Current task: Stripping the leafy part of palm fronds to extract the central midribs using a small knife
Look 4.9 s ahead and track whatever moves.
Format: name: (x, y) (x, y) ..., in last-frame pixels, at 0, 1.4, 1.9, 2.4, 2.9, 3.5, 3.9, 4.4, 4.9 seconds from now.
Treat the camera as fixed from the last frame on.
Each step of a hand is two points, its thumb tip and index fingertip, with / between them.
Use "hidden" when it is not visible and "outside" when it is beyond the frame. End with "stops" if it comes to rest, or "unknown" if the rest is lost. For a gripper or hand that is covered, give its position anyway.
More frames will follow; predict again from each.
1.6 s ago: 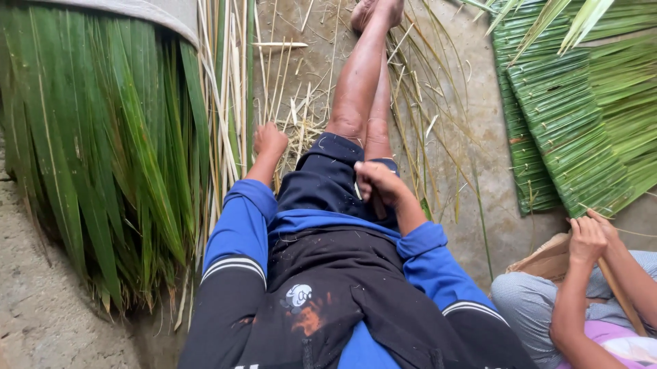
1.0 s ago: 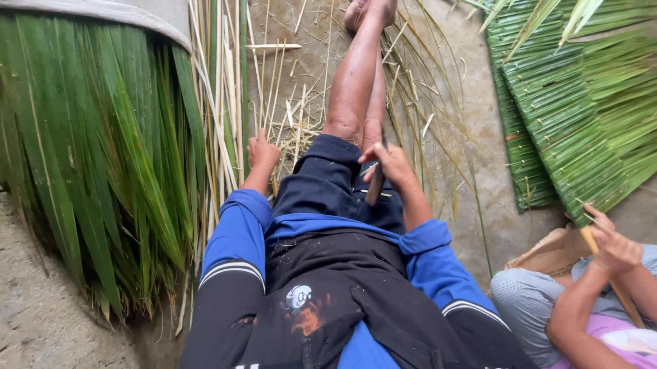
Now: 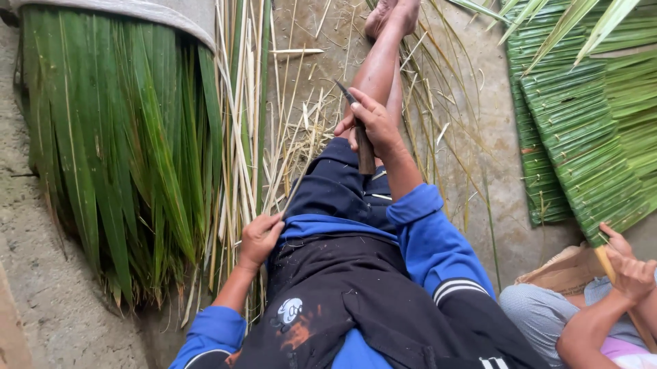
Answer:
small knife with wooden handle: (360, 131) (397, 137) (391, 141) (386, 141) (375, 136) (385, 135) (385, 135) (394, 143) (396, 139)
thin palm midrib strip: (294, 191) (368, 121) (362, 116) (362, 117) (350, 115) (365, 117) (366, 119) (375, 124) (375, 125)
left hand: (283, 224)/(282, 215) (362, 129)/(365, 130) (360, 124)/(362, 118) (359, 125)/(361, 121) (346, 124)/(350, 123) (360, 126)/(362, 123) (364, 126)/(364, 124) (372, 133)/(370, 131) (373, 132)/(373, 130)
right hand: (357, 106)/(354, 87) (389, 106)/(384, 93) (386, 119)/(373, 97) (377, 119)/(369, 103) (367, 113)/(360, 104) (378, 113)/(370, 103) (375, 114)/(365, 106) (384, 119)/(374, 112) (384, 116)/(379, 119)

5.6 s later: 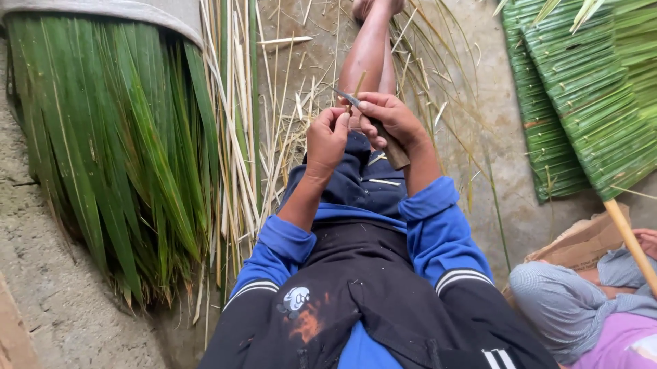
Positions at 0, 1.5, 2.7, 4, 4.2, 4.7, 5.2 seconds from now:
small knife with wooden handle: (376, 123) (378, 125) (389, 109) (378, 122) (379, 120) (405, 96) (378, 122)
right hand: (365, 102)/(355, 93) (366, 104)/(356, 98) (385, 92)/(378, 86) (367, 109)/(355, 96) (369, 106)/(356, 93) (397, 69)/(385, 57) (367, 108)/(356, 94)

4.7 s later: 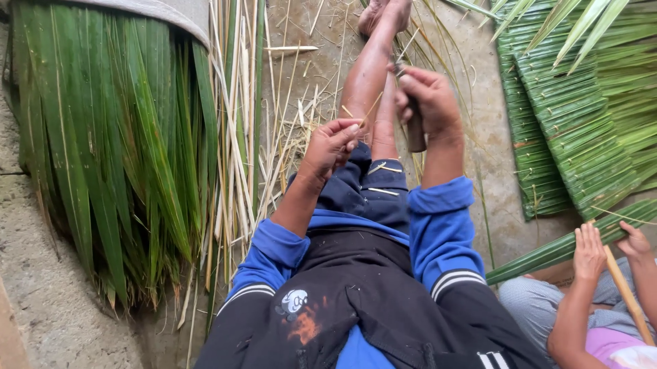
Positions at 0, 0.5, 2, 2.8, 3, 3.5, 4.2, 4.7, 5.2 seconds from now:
small knife with wooden handle: (411, 106) (383, 129) (421, 107) (420, 104) (390, 129) (397, 120) (387, 125) (388, 127) (430, 97)
thin palm midrib strip: (365, 119) (360, 112) (364, 120) (359, 123) (360, 111) (374, 93) (373, 91) (374, 94) (395, 139)
left hand: (353, 127)/(359, 122) (351, 116)/(354, 110) (353, 124)/(358, 119) (350, 132)/(359, 129) (354, 117)/(360, 106) (365, 98)/(367, 90) (367, 91)/(368, 86) (368, 94)/(370, 90) (389, 141)/(393, 135)
right hand: (404, 79)/(393, 67) (373, 115)/(362, 101) (413, 80)/(409, 68) (414, 80)/(405, 69) (379, 117)/(377, 103) (395, 101)/(391, 105) (384, 100)/(379, 77) (385, 98)/(378, 81) (450, 49)/(441, 45)

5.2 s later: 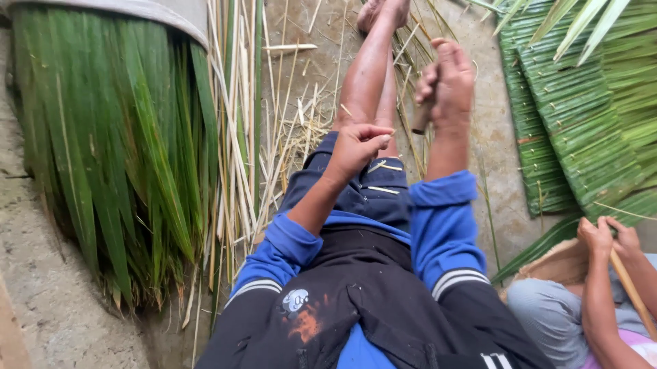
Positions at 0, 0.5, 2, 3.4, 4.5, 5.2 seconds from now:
small knife with wooden handle: (427, 94) (381, 133) (380, 140) (379, 139) (401, 124) (383, 133)
thin palm midrib strip: (392, 137) (364, 102) (370, 103) (360, 107) (353, 109) (357, 120)
left hand: (386, 140)/(391, 134) (358, 102)/(361, 101) (363, 101)/(366, 104) (357, 114)/(357, 107) (354, 123)/(351, 111) (348, 130)/(351, 126)
right hand: (446, 45)/(437, 41) (379, 110)/(373, 88) (379, 115)/(372, 93) (375, 117)/(368, 96) (395, 92)/(385, 71) (378, 110)/(369, 100)

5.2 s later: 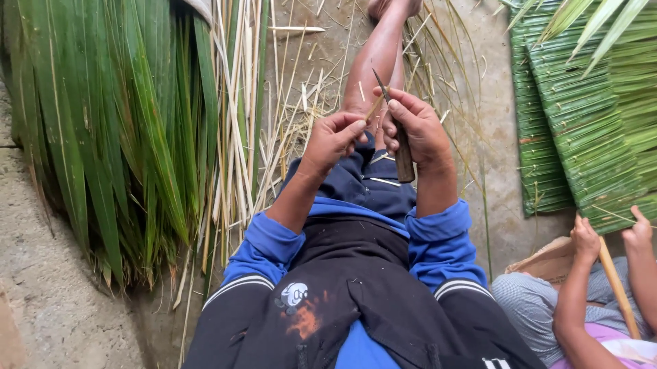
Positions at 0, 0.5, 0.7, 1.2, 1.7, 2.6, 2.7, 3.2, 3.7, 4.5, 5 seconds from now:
small knife with wooden handle: (397, 127) (395, 136) (391, 116) (383, 105) (385, 108) (372, 107) (371, 106) (370, 108) (368, 107) (371, 120) (374, 114)
thin palm midrib strip: (372, 112) (363, 92) (362, 88) (368, 95) (371, 97) (372, 113) (364, 109) (371, 112) (368, 112) (353, 99) (354, 103)
left hand: (361, 122)/(364, 118) (359, 105)/(360, 95) (360, 98)/(360, 92) (366, 102)/(366, 98) (367, 105)/(368, 100) (367, 113)/(368, 111) (361, 109)/(363, 106) (368, 116)/(369, 116) (368, 117)/(368, 115) (350, 108)/(350, 104) (353, 111)/(352, 107)
right hand: (395, 103)/(386, 92) (391, 113)/(377, 108) (391, 115)/(379, 110) (385, 113)/(387, 110) (389, 116)/(395, 116) (378, 120)/(387, 122) (376, 120)/(385, 123) (377, 121)/(384, 124) (375, 120)/(382, 120) (379, 132)/(384, 133) (376, 124)/(385, 125)

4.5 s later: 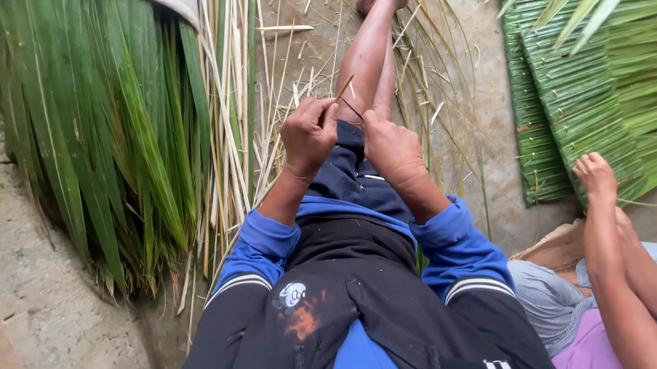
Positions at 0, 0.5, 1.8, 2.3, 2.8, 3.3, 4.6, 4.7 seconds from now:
small knife with wooden handle: (360, 117) (362, 110) (350, 110) (353, 111) (391, 105) (408, 108) (391, 132) (377, 131)
thin palm midrib strip: (339, 96) (340, 101) (349, 116) (348, 109) (358, 112) (369, 121) (354, 115) (358, 121)
left hand: (336, 106)/(336, 102) (339, 109)/(338, 105) (346, 119)/(345, 119) (343, 115)/(345, 112) (352, 122)/(357, 116) (358, 128)/(364, 116) (356, 128)/(352, 122) (358, 129)/(355, 124)
right hand: (369, 129)/(374, 130) (364, 120)/(374, 121) (363, 124)/(366, 123) (359, 123)/(367, 123) (379, 107)/(373, 106) (377, 113)/(382, 103) (386, 144)/(377, 143) (376, 137)/(374, 136)

